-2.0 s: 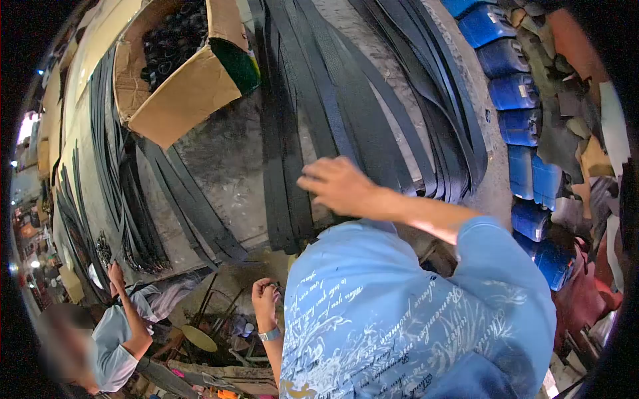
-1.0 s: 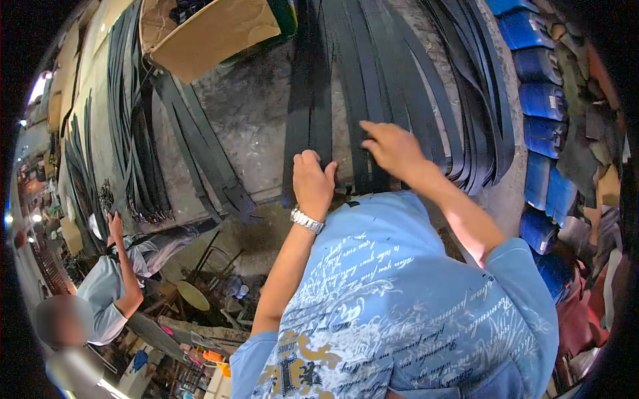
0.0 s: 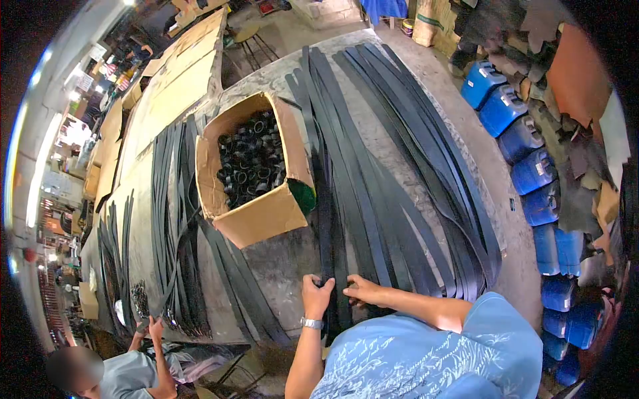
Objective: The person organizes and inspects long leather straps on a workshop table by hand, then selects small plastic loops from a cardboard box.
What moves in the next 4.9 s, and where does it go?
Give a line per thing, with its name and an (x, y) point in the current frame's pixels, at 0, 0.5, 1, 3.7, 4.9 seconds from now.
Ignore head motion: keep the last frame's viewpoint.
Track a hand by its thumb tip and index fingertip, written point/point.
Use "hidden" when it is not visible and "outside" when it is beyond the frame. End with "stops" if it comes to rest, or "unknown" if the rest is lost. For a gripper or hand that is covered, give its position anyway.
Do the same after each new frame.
bunch of long black leather straps: (323, 195) (323, 182) (324, 202) (336, 55) (378, 211)
left hand: (330, 279)/(317, 280) (341, 277)/(338, 274) (338, 281)/(315, 284) (323, 302)/(326, 298) (415, 312)/(410, 317)
right hand: (343, 291)/(346, 283) (340, 271)/(343, 273) (344, 276)/(350, 268) outside (423, 287)/(431, 275)

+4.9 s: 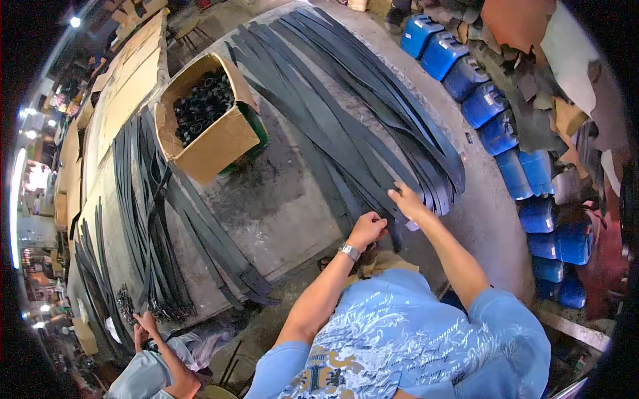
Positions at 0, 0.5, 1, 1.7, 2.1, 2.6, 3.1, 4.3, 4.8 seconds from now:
long black leather strap: hidden hidden (322, 136) (319, 142) (335, 161) (332, 127) (345, 140) (318, 117) (318, 117)
left hand: (387, 217)/(384, 225) (373, 191)/(359, 202) (359, 188)/(354, 196) (363, 183)/(351, 195) (364, 166)/(361, 173) (307, 52)/(313, 61) (256, 8)/(252, 8) (208, 187)/(201, 180) (208, 130)/(201, 125)
right hand: (387, 191)/(393, 181) (397, 193)/(400, 185) (391, 198)/(398, 183) (381, 216)/(389, 201) (427, 267)/(430, 254) (441, 313)/(446, 304) (409, 238)/(416, 221) (382, 199)/(383, 182) (339, 192)/(337, 175)

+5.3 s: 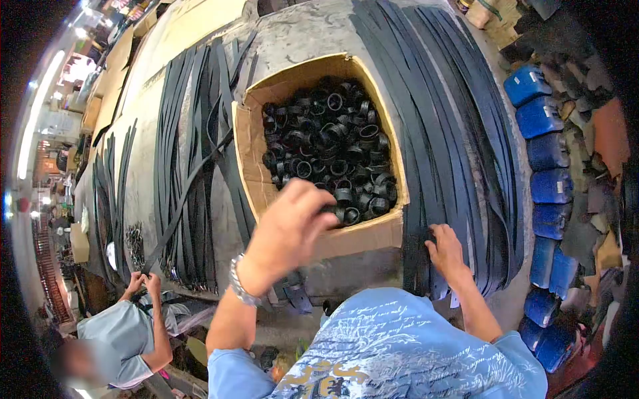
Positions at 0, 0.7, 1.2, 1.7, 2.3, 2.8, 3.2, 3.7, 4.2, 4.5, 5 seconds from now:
small black plastic loop: hidden hidden hidden hidden hidden hidden hidden hidden (326, 121) (310, 127) (308, 131)
left hand: (330, 218)/(326, 198) (323, 146)/(320, 119) (318, 194)/(315, 178) (350, 132)/(348, 100) (306, 221)/(307, 210) (327, 131)/(316, 98) (323, 190)/(323, 160) (310, 163)/(293, 130) (319, 124)/(316, 130) (305, 120)/(308, 128) (302, 118)/(309, 124)

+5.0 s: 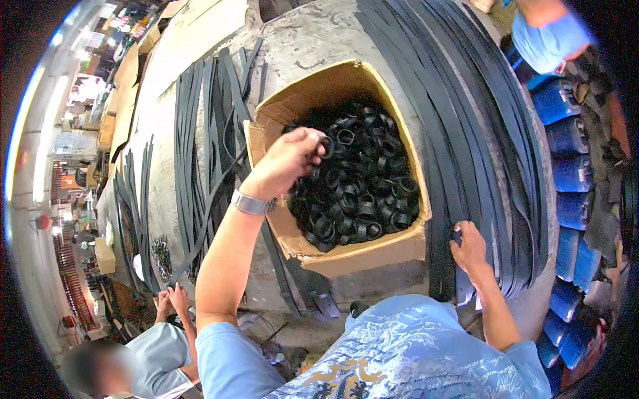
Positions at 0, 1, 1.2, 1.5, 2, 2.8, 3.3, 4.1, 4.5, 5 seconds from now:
small black plastic loop: (324, 147) (335, 148) (334, 148) (337, 149) (310, 113) (316, 150) (312, 145) (321, 139) (320, 142) (317, 143)
left hand: (317, 134)/(325, 139) (335, 151)/(330, 152) (331, 152)/(325, 154) (335, 151)/(335, 151) (307, 114)/(306, 111) (322, 161)/(313, 157) (296, 121)/(319, 135) (321, 146)/(322, 126) (321, 148)/(325, 131) (315, 147)/(313, 125)

